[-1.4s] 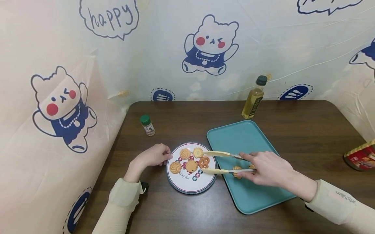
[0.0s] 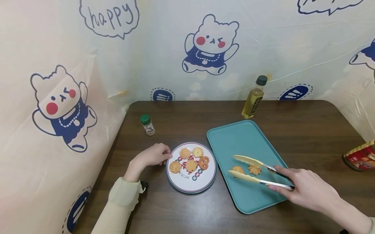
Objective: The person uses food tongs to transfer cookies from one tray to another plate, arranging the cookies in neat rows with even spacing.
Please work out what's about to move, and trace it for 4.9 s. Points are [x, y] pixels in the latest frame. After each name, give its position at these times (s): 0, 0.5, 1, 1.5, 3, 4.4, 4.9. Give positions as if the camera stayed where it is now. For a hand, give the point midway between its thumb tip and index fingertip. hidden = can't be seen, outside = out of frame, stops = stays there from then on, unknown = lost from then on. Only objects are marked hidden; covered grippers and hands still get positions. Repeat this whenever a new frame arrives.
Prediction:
metal tongs with cream tips: [266, 174] [267, 179] [267, 179] [267, 179] [259, 173] [218, 177] [212, 179]
round swirl cookie: [238, 172] [238, 172] [238, 172] [237, 172] [231, 166] [191, 176] [187, 180]
right hand: [267, 178] [269, 183] [268, 183] [268, 183] [262, 177] [218, 179] [213, 181]

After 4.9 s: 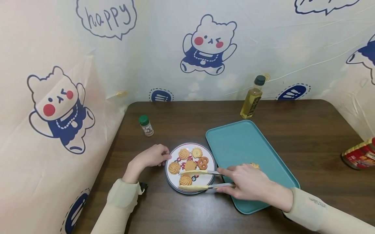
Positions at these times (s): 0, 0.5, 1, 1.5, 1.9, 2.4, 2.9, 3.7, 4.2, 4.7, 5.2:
metal tongs with cream tips: [212, 179] [210, 179] [210, 179] [211, 177] [220, 172] [238, 169] [258, 170] [280, 176] [285, 179] stops
right hand: [212, 181] [210, 181] [209, 181] [211, 179] [220, 175] [237, 172] [258, 172] [283, 181] [289, 185] stops

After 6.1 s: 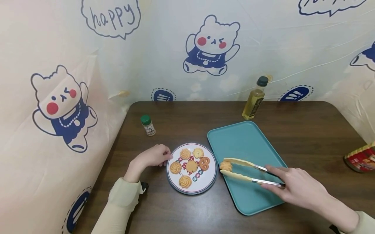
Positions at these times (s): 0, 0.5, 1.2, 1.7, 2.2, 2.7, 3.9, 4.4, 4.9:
metal tongs with cream tips: [256, 174] [241, 175] [231, 178] [229, 178] [229, 178] [230, 176] [282, 141] [292, 144] [301, 147]
flower-shaped cookie: [226, 167] [212, 171] [203, 177] stops
right hand: [258, 178] [242, 179] [231, 181] [229, 180] [229, 180] [230, 177] [280, 145] unknown

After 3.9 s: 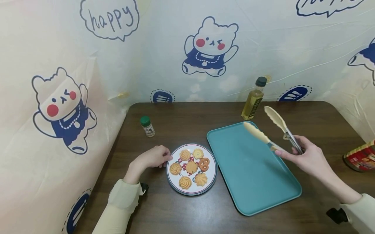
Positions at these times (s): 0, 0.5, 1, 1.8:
metal tongs with cream tips: [281, 141] [291, 144] [300, 146] hidden

